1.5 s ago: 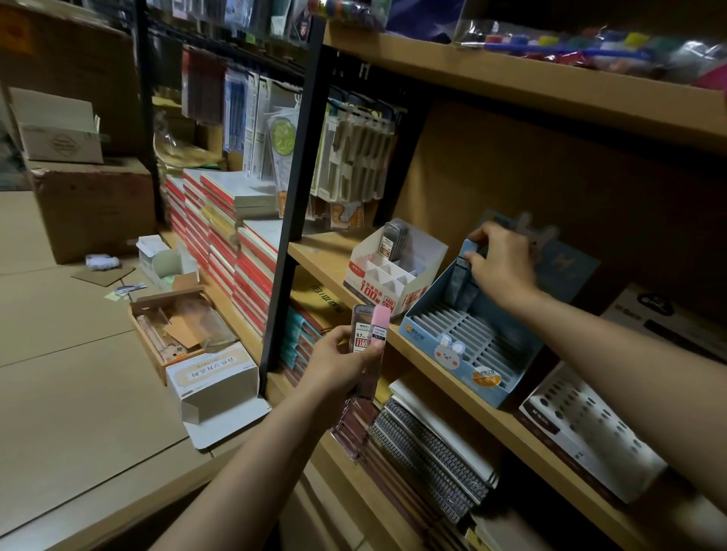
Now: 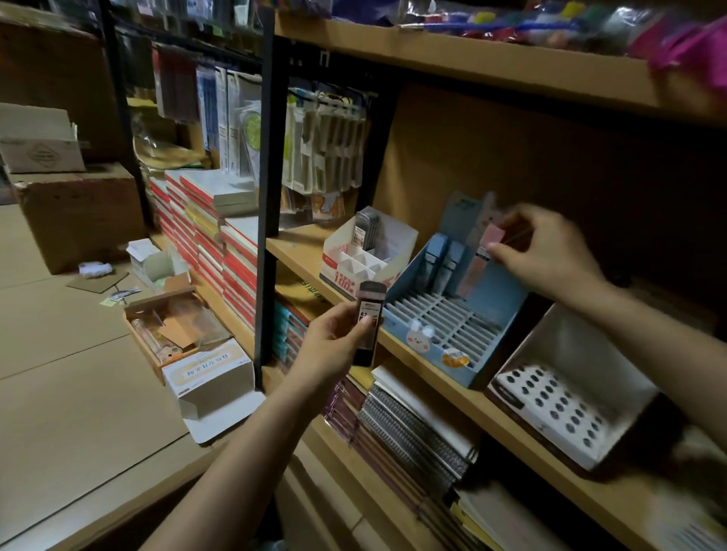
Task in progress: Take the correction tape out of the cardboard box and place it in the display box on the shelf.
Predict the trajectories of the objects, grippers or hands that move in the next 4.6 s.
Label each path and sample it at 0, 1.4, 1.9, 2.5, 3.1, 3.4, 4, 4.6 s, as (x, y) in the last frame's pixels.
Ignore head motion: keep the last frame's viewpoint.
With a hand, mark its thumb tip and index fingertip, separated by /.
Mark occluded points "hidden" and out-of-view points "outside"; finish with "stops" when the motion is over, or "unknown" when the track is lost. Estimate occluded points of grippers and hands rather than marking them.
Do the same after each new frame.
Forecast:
pink-capped slim case: (479, 261) hidden (462, 277) stops
dark case with white label: (368, 322) (399, 273) (393, 226) (385, 243) (379, 243) stops
left hand: (367, 314)/(376, 301) (392, 273)/(388, 269) (389, 282)/(326, 226) (379, 289)/(330, 241) (289, 395)/(294, 384) outside outside outside
right hand: (486, 246)/(491, 228) (408, 246)/(409, 234) (396, 199)/(403, 194) (386, 229)/(390, 222) (329, 303)/(322, 300) outside outside outside

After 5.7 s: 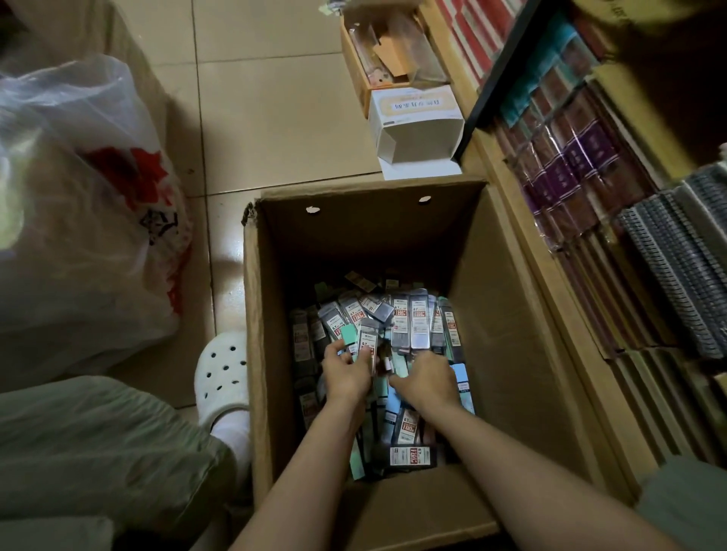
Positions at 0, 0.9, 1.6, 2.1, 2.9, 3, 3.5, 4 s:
green-capped slim case: (401, 366) outside outside hidden outside outside outside outside
dark case with white label: (367, 345) (672, 77) outside outside outside outside outside outside
green-capped slim case: (350, 344) (693, 18) outside outside outside outside outside outside
left hand: (366, 347)/(345, 340) outside outside outside outside outside outside outside
right hand: (390, 374)/(414, 381) outside outside unknown

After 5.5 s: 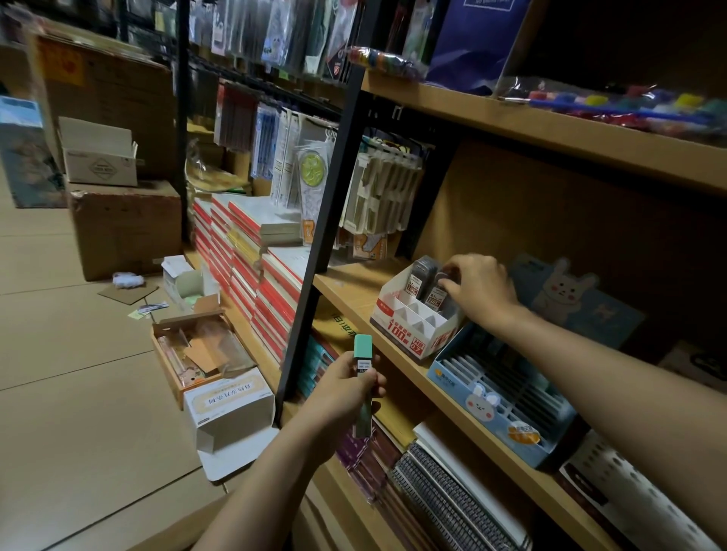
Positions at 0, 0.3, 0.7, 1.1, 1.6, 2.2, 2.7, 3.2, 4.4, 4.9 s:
green-capped slim case: (362, 375) (363, 375) (369, 378) (418, 378) (593, 358) (575, 370) (573, 373) (584, 386) stops
left hand: (376, 367)/(384, 354) (376, 366)/(383, 354) (381, 368)/(385, 352) (425, 380)/(432, 363) (509, 459)/(509, 397) (501, 460)/(510, 405) (502, 467)/(513, 406) outside outside outside
right hand: (441, 277)/(445, 267) (438, 275)/(442, 266) (443, 276)/(447, 268) (436, 341)/(431, 324) (616, 334)/(621, 316) (591, 351)/(589, 336) (592, 361)/(595, 351) outside outside outside

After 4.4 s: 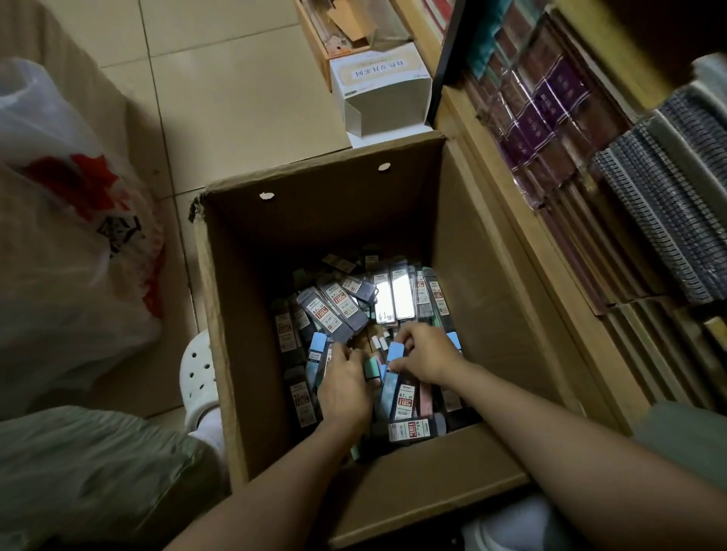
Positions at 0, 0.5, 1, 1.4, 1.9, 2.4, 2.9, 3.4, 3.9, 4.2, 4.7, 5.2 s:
blue-capped slim case: (391, 377) (425, 347) (386, 328) (365, 334) (355, 336) (388, 255) outside outside outside outside outside hidden
green-capped slim case: (371, 370) (373, 350) (373, 324) (353, 335) (342, 337) (376, 248) (694, 5) outside outside outside outside outside
dark case with white label: (416, 429) (416, 429) (416, 429) (403, 431) (397, 373) (425, 309) outside hidden outside outside outside outside
left hand: (375, 375)/(365, 354) (370, 333)/(370, 325) (388, 341)/(381, 313) (369, 350)/(357, 328) (360, 348)/(349, 329) (389, 278)/(389, 246) outside unknown
right hand: (388, 367)/(397, 348) (422, 330)/(426, 314) (390, 330)/(397, 309) (409, 427)/(385, 378) (407, 382)/(393, 347) (418, 308)/(425, 286) outside unknown

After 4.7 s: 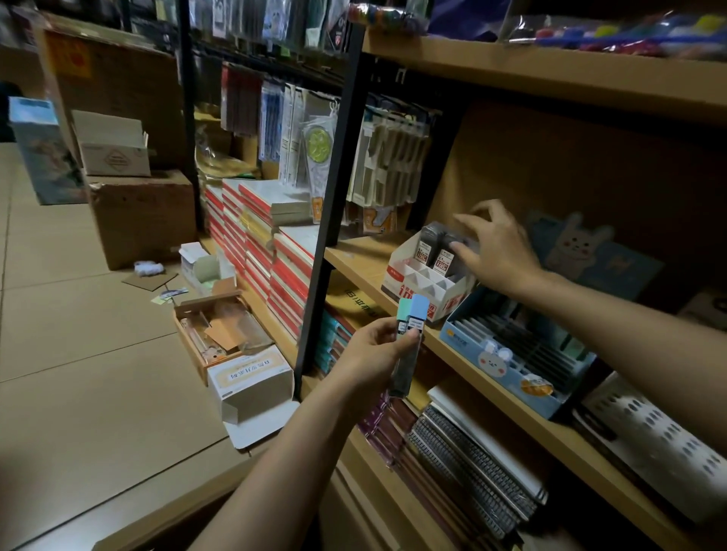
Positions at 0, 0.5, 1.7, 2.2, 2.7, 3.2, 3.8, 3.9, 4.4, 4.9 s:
blue-capped slim case: (410, 341) (498, 356) (515, 292) stops
green-capped slim case: (401, 327) (454, 364) (463, 347) (494, 343) (593, 315) (570, 323) stops
left hand: (419, 333)/(418, 323) (469, 346)/(480, 343) (465, 350)/(472, 331) (495, 351)/(501, 332) (524, 411)/(531, 363) (518, 412)/(528, 364) (445, 477)/(445, 467) outside outside outside
right hand: (454, 243)/(457, 217) (506, 330)/(508, 304) (520, 282)/(531, 263) (506, 318)/(506, 295) (606, 283)/(615, 271) (579, 304)/(585, 297) (462, 443)/(460, 440) (396, 547)/(390, 536) outside outside

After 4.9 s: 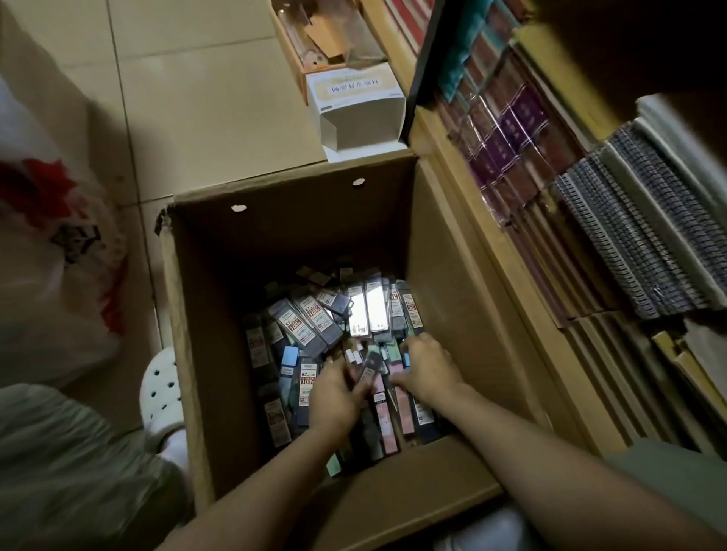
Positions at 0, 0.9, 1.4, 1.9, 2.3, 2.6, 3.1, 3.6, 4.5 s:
dark case with white label: (366, 377) (331, 365) (320, 368) (321, 377) (330, 361) (389, 240) hidden outside outside
green-capped slim case: (395, 360) (356, 365) (342, 369) (342, 383) (350, 365) (411, 256) outside outside outside
pink-capped slim case: (383, 415) (383, 415) (382, 412) (379, 389) (383, 353) (480, 239) outside hidden outside
left hand: (373, 376)/(359, 380) (358, 358)/(349, 350) (343, 361)/(330, 348) (342, 374)/(331, 363) (354, 360)/(347, 347) (423, 253)/(422, 225) outside outside outside
right hand: (389, 373)/(403, 349) (357, 401)/(381, 398) (383, 416)/(362, 365) (374, 394)/(376, 343) (374, 364)/(382, 327) (476, 228)/(501, 164) unknown

